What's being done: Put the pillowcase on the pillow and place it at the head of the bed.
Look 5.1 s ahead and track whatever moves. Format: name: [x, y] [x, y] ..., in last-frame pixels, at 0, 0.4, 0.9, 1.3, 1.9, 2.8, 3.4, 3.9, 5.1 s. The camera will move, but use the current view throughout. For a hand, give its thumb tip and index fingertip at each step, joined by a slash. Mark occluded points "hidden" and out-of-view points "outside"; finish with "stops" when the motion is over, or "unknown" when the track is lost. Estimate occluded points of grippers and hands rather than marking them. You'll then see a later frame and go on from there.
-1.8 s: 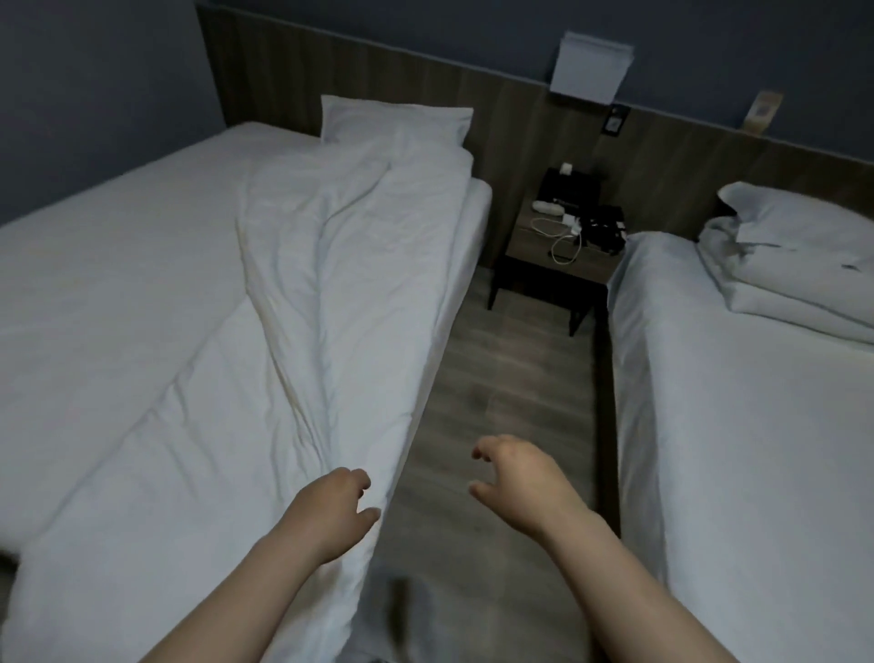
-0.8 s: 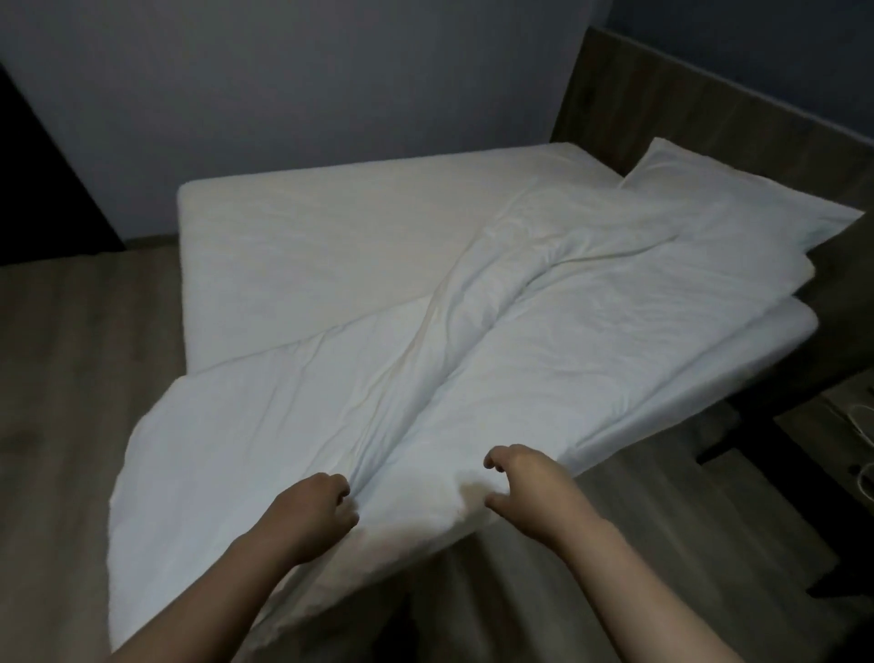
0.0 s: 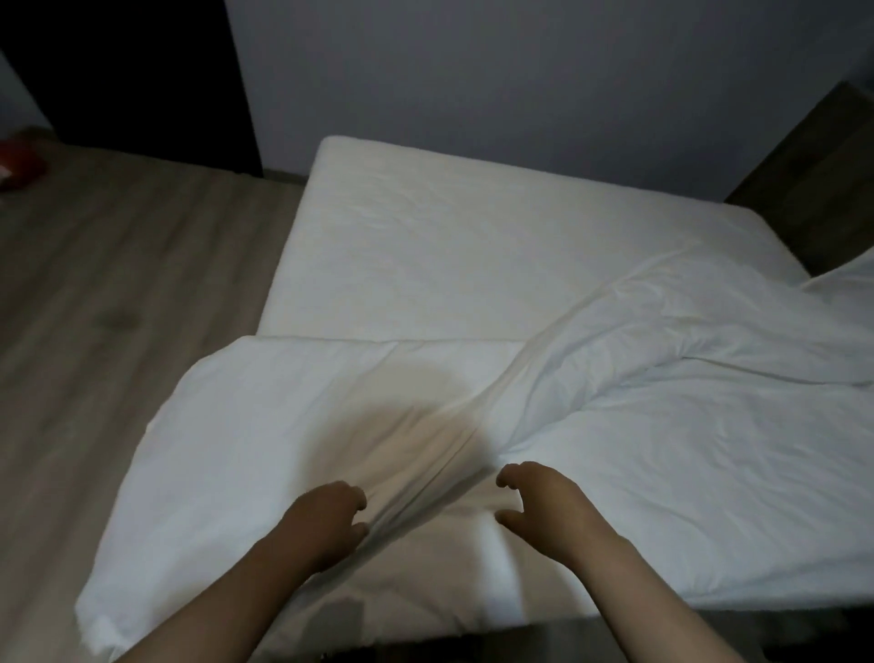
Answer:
white duvet: [512, 431] [512, 431] [512, 431] [493, 442] [502, 451] [516, 468] [523, 465] [560, 440] [560, 440]
left hand: [375, 512]/[369, 491] [405, 514]/[392, 510] [434, 499]/[418, 488] [429, 488]/[418, 487] [436, 479]/[436, 491] [469, 575]/[471, 576] [488, 570]/[480, 565] [562, 573]/[551, 553] [808, 569]/[788, 550]
right hand: [495, 502]/[494, 468] [515, 457]/[505, 431] [508, 432]/[490, 401] [489, 423]/[472, 394] [511, 413]/[526, 420] [589, 558]/[601, 581] [591, 558]/[579, 538] [669, 591]/[672, 567] outside

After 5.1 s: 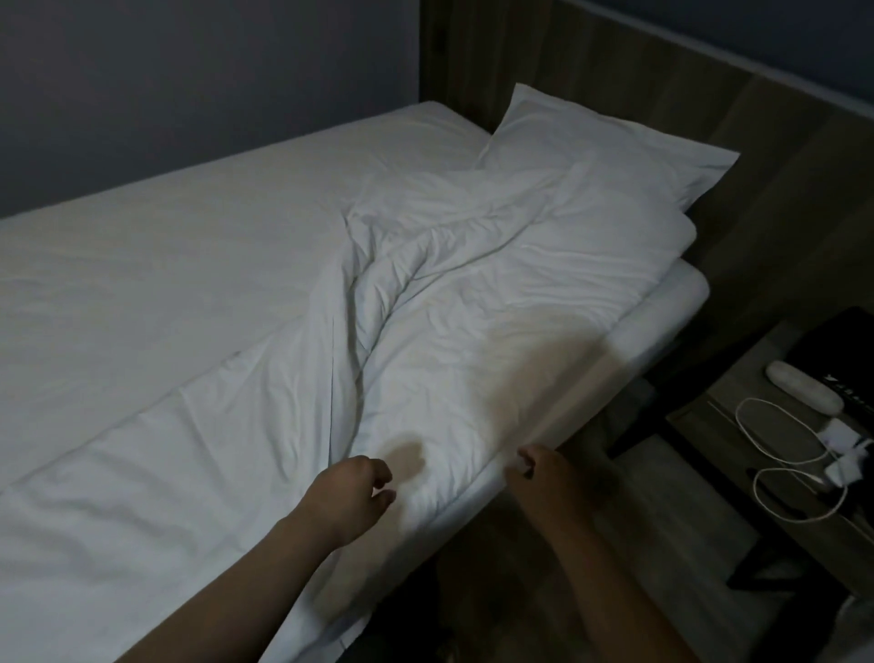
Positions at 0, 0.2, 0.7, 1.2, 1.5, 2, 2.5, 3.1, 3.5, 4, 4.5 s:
white duvet: [341, 410] [341, 410] [341, 410] [341, 410] [341, 410] [357, 426] [349, 438] [356, 422] [371, 419] [381, 426] [372, 426]
left hand: [396, 478]/[393, 463] [384, 442]/[382, 433] [342, 400]/[337, 396] [333, 406]/[316, 400] [342, 425]/[319, 422] [323, 433]/[311, 433] [313, 431]/[318, 439] [345, 422]/[346, 429] [389, 452]/[389, 461] [398, 489]/[400, 492] [389, 461]/[387, 465]
right hand: [506, 461]/[519, 446] [490, 432]/[502, 418] [435, 371]/[445, 358] [398, 337]/[397, 324] [383, 340]/[375, 331] [359, 357]/[351, 350] [334, 367]/[312, 358] [392, 339]/[405, 338] [460, 388]/[480, 391] [466, 416]/[479, 417] [455, 394]/[452, 389]

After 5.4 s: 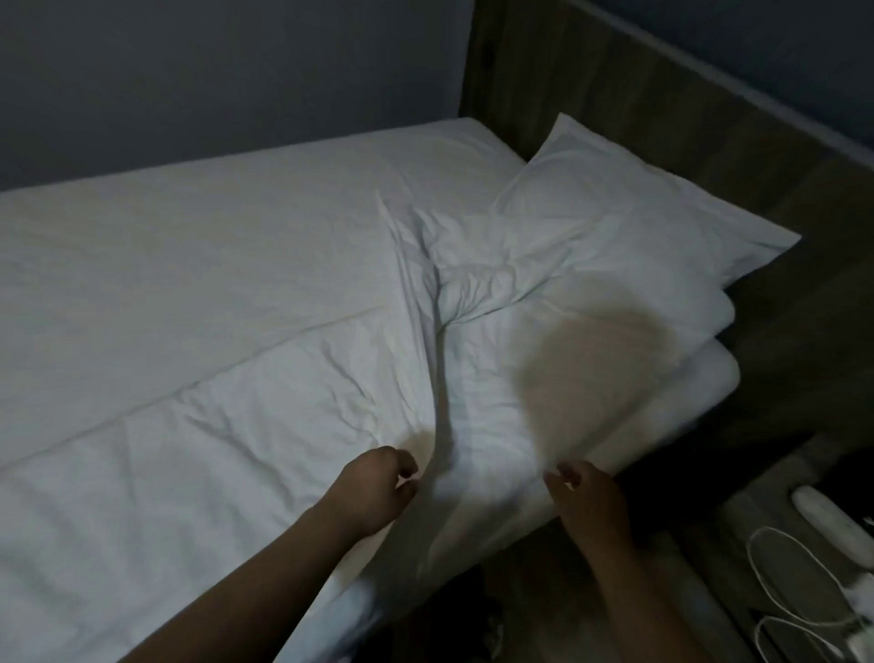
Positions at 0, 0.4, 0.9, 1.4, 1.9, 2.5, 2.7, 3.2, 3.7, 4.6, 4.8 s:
white duvet: [355, 424] [355, 424] [355, 424] [355, 424] [375, 417] [388, 403] [395, 391] [393, 409] [395, 417] [446, 374] [453, 368]
left hand: [419, 474]/[417, 462] [570, 453]/[560, 441] [581, 428]/[573, 421] [501, 348]/[484, 337] [447, 330]/[416, 326] [463, 332]/[460, 343] [493, 350]/[494, 356] [513, 383]/[511, 391] [501, 381]/[504, 384] [574, 353]/[563, 354] [580, 347]/[571, 346]
right hand: [546, 472]/[556, 465] [670, 453]/[671, 451] [686, 424]/[685, 429] [616, 344]/[620, 344] [566, 323]/[569, 322] [582, 332]/[584, 332] [587, 323]/[588, 325] [491, 298]/[518, 304] [508, 299]/[527, 302] [629, 393]/[634, 405] [643, 376]/[654, 388]

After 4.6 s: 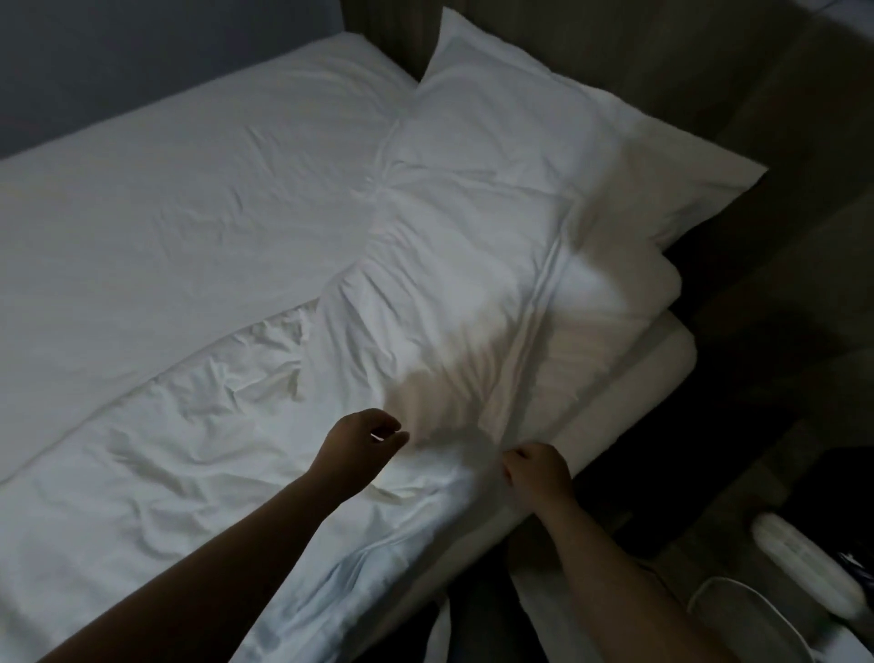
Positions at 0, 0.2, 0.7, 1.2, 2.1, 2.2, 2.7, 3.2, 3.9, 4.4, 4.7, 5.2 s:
white duvet: [300, 431] [304, 425] [357, 380] [405, 356] [420, 349] [416, 346] [472, 313] [511, 275] [511, 278] [503, 289] [508, 288] [543, 255]
left hand: [406, 432]/[397, 429] [416, 420]/[409, 414] [451, 321]/[446, 319] [467, 267]/[465, 270] [483, 273]/[480, 273] [473, 273]/[470, 270] [507, 248]/[501, 245] [537, 211]/[529, 184] [567, 204]/[579, 196] [545, 221]/[540, 199] [562, 220]/[535, 221] [643, 180]/[612, 180]
right hand: [507, 458]/[510, 480] [527, 430]/[537, 451] [549, 282]/[556, 306] [527, 218]/[532, 238] [613, 324]/[631, 322] [607, 323]/[624, 321] [625, 274]/[635, 273] [582, 219]/[617, 200] [565, 237]/[570, 249] [576, 235]/[583, 245] [588, 233]/[581, 246] [649, 229]/[653, 240]

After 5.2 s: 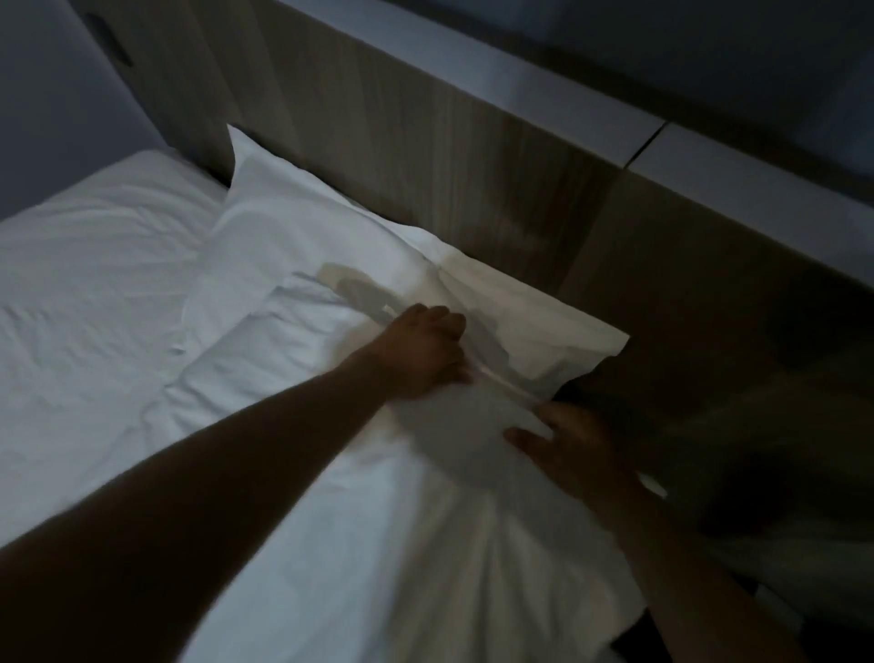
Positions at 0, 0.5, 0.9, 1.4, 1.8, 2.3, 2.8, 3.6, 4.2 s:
white duvet: [348, 533] [355, 550] [352, 538] [351, 537] [334, 545] [344, 564] [365, 580] [353, 602] outside
left hand: [474, 373]/[441, 364] [378, 350]/[317, 319] [312, 308]/[307, 340] [354, 350]/[343, 352] [434, 418]/[439, 362] [463, 436]/[478, 386] [487, 438]/[482, 389] [475, 465]/[443, 447] [367, 631]/[330, 591]
right hand: [504, 428]/[518, 426] [449, 453]/[471, 427] [415, 443]/[426, 412] [415, 411]/[437, 381] [471, 463]/[503, 422] [529, 522]/[565, 518] [578, 501]/[607, 503] [499, 503]/[525, 424] outside

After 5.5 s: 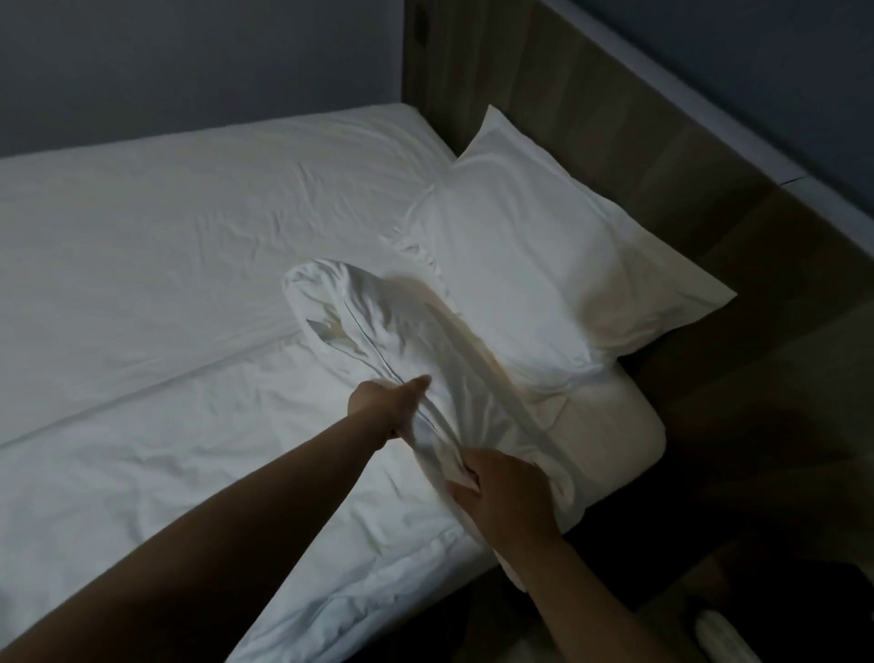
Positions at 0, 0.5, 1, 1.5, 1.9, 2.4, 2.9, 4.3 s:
white duvet: [300, 478] [316, 485] [219, 547] [75, 603] [79, 593] [71, 578] [64, 583] outside
left hand: [432, 374]/[409, 402] [398, 413]/[388, 423] [286, 447]/[275, 470] [111, 531]/[108, 556] [140, 538]/[135, 575] [117, 529]/[120, 556] [125, 574]/[132, 614] outside
right hand: [446, 484]/[462, 477] [484, 456]/[487, 457] [366, 520]/[390, 447] [174, 612]/[221, 504] [177, 602]/[217, 515] [160, 575]/[202, 497] [174, 613]/[214, 544] outside

